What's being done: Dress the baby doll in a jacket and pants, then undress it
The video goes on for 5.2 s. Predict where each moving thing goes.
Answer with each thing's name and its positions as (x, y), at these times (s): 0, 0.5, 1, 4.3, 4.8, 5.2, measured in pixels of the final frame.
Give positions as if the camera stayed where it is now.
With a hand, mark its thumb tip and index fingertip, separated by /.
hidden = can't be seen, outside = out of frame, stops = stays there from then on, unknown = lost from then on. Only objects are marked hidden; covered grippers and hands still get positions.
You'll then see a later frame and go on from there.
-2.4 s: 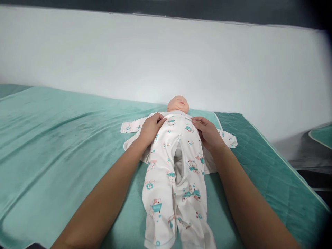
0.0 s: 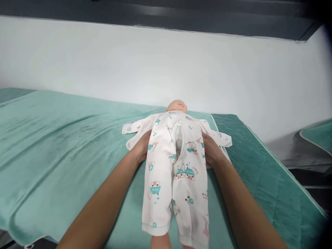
right hand: (192, 134)/(189, 134) (193, 137)/(189, 132) (189, 138)/(186, 132) (196, 131)/(192, 127) (180, 240)/(167, 228) (169, 223)/(165, 222)

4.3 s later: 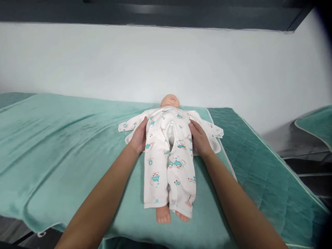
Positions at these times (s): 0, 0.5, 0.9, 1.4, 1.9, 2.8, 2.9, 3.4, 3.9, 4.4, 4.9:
left hand: (150, 116)/(160, 118) (146, 138)/(148, 132) (145, 136)/(149, 131) (153, 142)/(153, 129) (152, 143)/(156, 136) (149, 142)/(151, 137) (149, 142)/(151, 136) (149, 141)/(151, 136) (150, 141)/(154, 136) (149, 143)/(156, 140) (149, 143)/(155, 141)
right hand: (189, 124)/(186, 120) (174, 216)/(162, 207) (164, 204)/(161, 204) (164, 233)/(153, 227) (191, 225)/(185, 217) (161, 217)/(163, 217) (164, 221)/(160, 223) (165, 225)/(161, 211) (167, 236)/(152, 239) (175, 197)/(167, 193) (173, 144)/(171, 138)

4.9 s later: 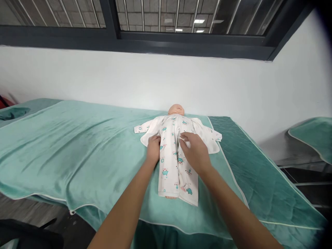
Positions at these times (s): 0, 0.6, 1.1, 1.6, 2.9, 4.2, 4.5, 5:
left hand: (161, 141)/(166, 141) (162, 141)/(166, 141) (162, 141)/(166, 140) (165, 143)/(168, 136) (162, 152)/(163, 152) (150, 148)/(152, 146) (149, 148)/(151, 147) (144, 138)/(140, 137)
right hand: (182, 140)/(181, 136) (189, 136)/(185, 131) (180, 138)/(175, 137) (196, 146)/(191, 146) (190, 157)/(187, 156) (210, 139)/(213, 144) (184, 150)/(184, 152) (190, 125)/(189, 128)

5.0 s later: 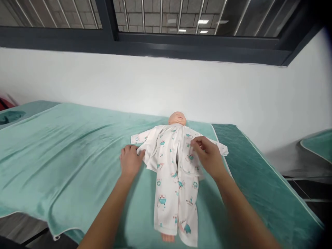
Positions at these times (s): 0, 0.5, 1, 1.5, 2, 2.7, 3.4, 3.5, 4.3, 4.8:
left hand: (142, 150)/(138, 148) (182, 159)/(186, 161) (177, 122)/(178, 125) (178, 121)/(179, 122) (179, 123)/(181, 123) (180, 128)/(182, 121) (179, 127)/(184, 125) (179, 127)/(183, 125) (172, 129)/(178, 129) (175, 132)/(178, 132)
right hand: (193, 141)/(193, 144) (184, 128)/(184, 130) (185, 128)/(182, 127) (184, 126)/(181, 124) (183, 128)/(180, 125) (181, 129)/(181, 127) (182, 129)/(182, 127) (183, 128)/(182, 128) (179, 134)/(177, 129) (187, 131)/(185, 132)

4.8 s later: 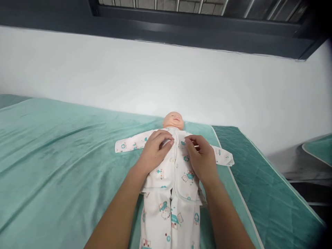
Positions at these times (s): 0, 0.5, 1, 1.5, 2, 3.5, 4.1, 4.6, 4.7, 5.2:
left hand: (172, 141)/(176, 141) (175, 143)/(175, 147) (173, 140)/(175, 141) (175, 144)/(175, 146) (173, 143)/(175, 146) (174, 146)/(174, 150) (174, 146)/(176, 149) (175, 144)/(175, 145) (176, 144)/(176, 146) (175, 145)/(174, 140)
right hand: (188, 139)/(185, 141) (180, 149)/(182, 153) (183, 145)/(180, 146) (181, 144)/(178, 144) (182, 145)/(178, 143) (174, 152)/(176, 147) (174, 153)/(176, 148) (180, 149)/(179, 148) (179, 150)/(180, 149) (178, 148)/(180, 152)

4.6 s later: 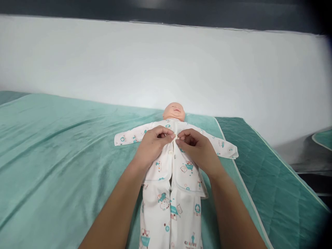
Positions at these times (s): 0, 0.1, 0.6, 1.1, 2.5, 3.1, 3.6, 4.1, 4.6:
left hand: (174, 135)/(175, 136) (175, 135)/(175, 137) (174, 135)/(174, 131) (173, 137)/(174, 133) (170, 138)/(180, 134) (170, 138)/(175, 137) (175, 154)/(170, 156) (177, 153)/(172, 155) (181, 150)/(177, 153)
right hand: (179, 140)/(179, 139) (179, 141)/(180, 140) (177, 139)/(180, 143) (180, 136)/(182, 142) (184, 134)/(180, 141) (184, 136)/(188, 150) (176, 162)/(182, 166) (181, 158)/(189, 168) (181, 149)/(185, 158)

